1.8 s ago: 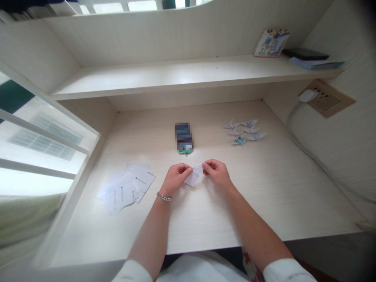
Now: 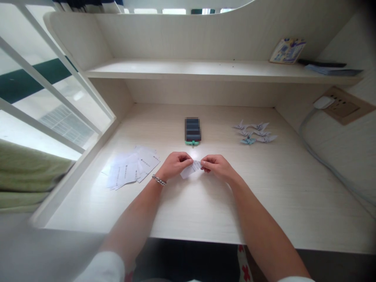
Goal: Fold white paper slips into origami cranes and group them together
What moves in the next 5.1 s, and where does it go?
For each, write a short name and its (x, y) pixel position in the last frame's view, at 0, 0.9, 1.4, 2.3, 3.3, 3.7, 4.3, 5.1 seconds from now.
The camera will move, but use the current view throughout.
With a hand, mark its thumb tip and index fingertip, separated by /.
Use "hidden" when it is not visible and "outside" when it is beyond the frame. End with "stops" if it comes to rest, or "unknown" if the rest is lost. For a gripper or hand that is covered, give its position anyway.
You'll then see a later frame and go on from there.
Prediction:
white folded paper slip: (191, 168) (197, 158) (195, 163) (192, 167) (193, 169) (192, 171) (193, 170) (190, 164)
left hand: (194, 161)/(194, 165) (194, 161)/(196, 158) (193, 162)/(193, 163) (190, 161)/(191, 159) stops
right hand: (202, 163)/(201, 167) (197, 163)/(198, 167) (201, 159)/(200, 161) (204, 165)/(197, 160) (197, 165)/(195, 163) (196, 166)/(194, 165) (196, 166)/(196, 164) (197, 165)/(196, 162)

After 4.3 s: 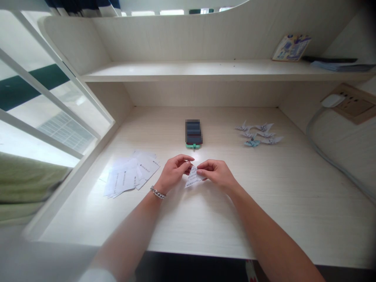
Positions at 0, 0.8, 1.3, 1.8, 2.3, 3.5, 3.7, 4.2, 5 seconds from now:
white folded paper slip: (194, 177) (191, 170) (191, 170) (191, 171) (189, 173) (192, 174) (193, 174) (191, 171) (191, 171)
left hand: (193, 164)/(195, 161) (195, 169)/(194, 163) (197, 168)/(196, 165) (198, 168)/(196, 168) (196, 167)/(195, 168) (195, 165)/(194, 170) (196, 166)/(195, 170) (193, 164)/(192, 168) (193, 165)/(192, 168)

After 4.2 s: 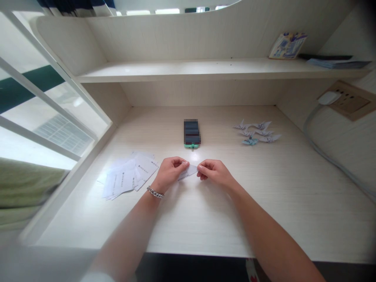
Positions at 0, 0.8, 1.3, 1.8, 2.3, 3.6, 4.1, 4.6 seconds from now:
white folded paper slip: (189, 171) (189, 171) (192, 174) (194, 177) (179, 162) (197, 177) (203, 173) (199, 174)
left hand: (191, 164)/(190, 168) (191, 165)/(190, 168) (194, 166)/(193, 168) (196, 167)/(195, 170) (178, 156)/(176, 156) (196, 169)/(197, 172) (192, 172)/(195, 174) (192, 170)/(195, 171)
right hand: (198, 168)/(198, 173) (198, 169)/(197, 171) (197, 169)/(195, 172) (198, 170)/(196, 173) (204, 169)/(203, 171) (199, 166)/(200, 168) (204, 160)/(205, 164) (202, 162)/(203, 166)

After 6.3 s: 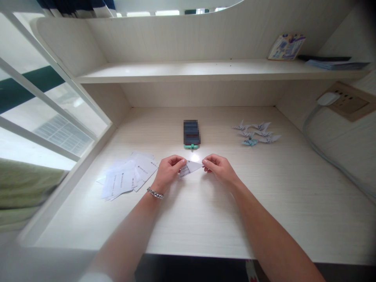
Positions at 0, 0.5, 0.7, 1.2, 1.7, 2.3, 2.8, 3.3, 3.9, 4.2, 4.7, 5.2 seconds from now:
white folded paper slip: (190, 167) (193, 178) (194, 179) (188, 165) (191, 174) (203, 173) (196, 164) stops
left hand: (187, 161)/(187, 164) (193, 169)/(194, 172) (194, 171)/(195, 172) (185, 159)/(184, 160) (191, 166)/(192, 168) (192, 170)/(192, 173) (190, 162)/(189, 161) (200, 175)/(194, 165) stops
right hand: (204, 163)/(203, 165) (199, 172)/(197, 175) (199, 173)/(197, 177) (205, 162)/(204, 163) (198, 168)/(198, 170) (204, 162)/(204, 160) (198, 165)/(197, 168) (197, 166)/(194, 168) stops

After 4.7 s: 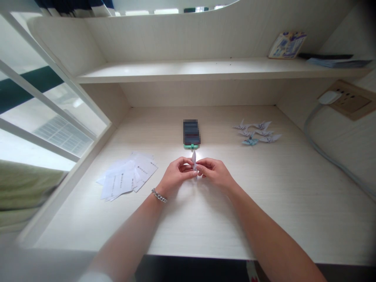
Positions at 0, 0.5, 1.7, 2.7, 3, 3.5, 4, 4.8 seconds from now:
white folded paper slip: (194, 162) (195, 162) (197, 166) (200, 171) (201, 170) (202, 172) (202, 171) (197, 166)
left hand: (198, 174)/(194, 167) (199, 176)/(194, 167) (190, 161)/(193, 161) (194, 165)/(196, 169) (195, 165)/(196, 169) (197, 172)/(195, 168) (195, 167)/(195, 170) (196, 167)/(196, 166)
right hand: (197, 167)/(194, 166) (197, 169)/(194, 167) (202, 169)/(195, 165) (199, 170)/(197, 166) (198, 170)/(198, 167) (195, 171)/(200, 169) (196, 170)/(199, 169) (200, 164)/(200, 156)

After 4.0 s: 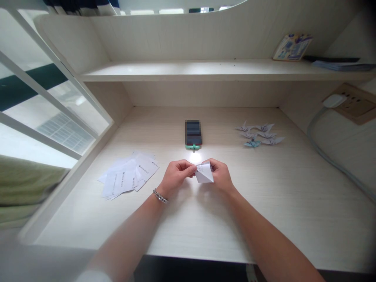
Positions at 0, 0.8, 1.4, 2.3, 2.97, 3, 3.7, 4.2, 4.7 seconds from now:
white folded paper slip: (204, 172) (199, 166) (198, 166) (201, 170) stops
left hand: (197, 168)/(197, 171) (198, 168)/(198, 167) (198, 168)/(197, 167) (200, 169)/(198, 175) (203, 174)/(199, 177) (203, 175)/(198, 177) (200, 169)/(197, 177) (199, 168)/(198, 175) (198, 167)/(199, 174)
right hand: (198, 171)/(201, 170) (202, 165)/(202, 157) (203, 164)/(205, 156) (204, 163)/(205, 158) stops

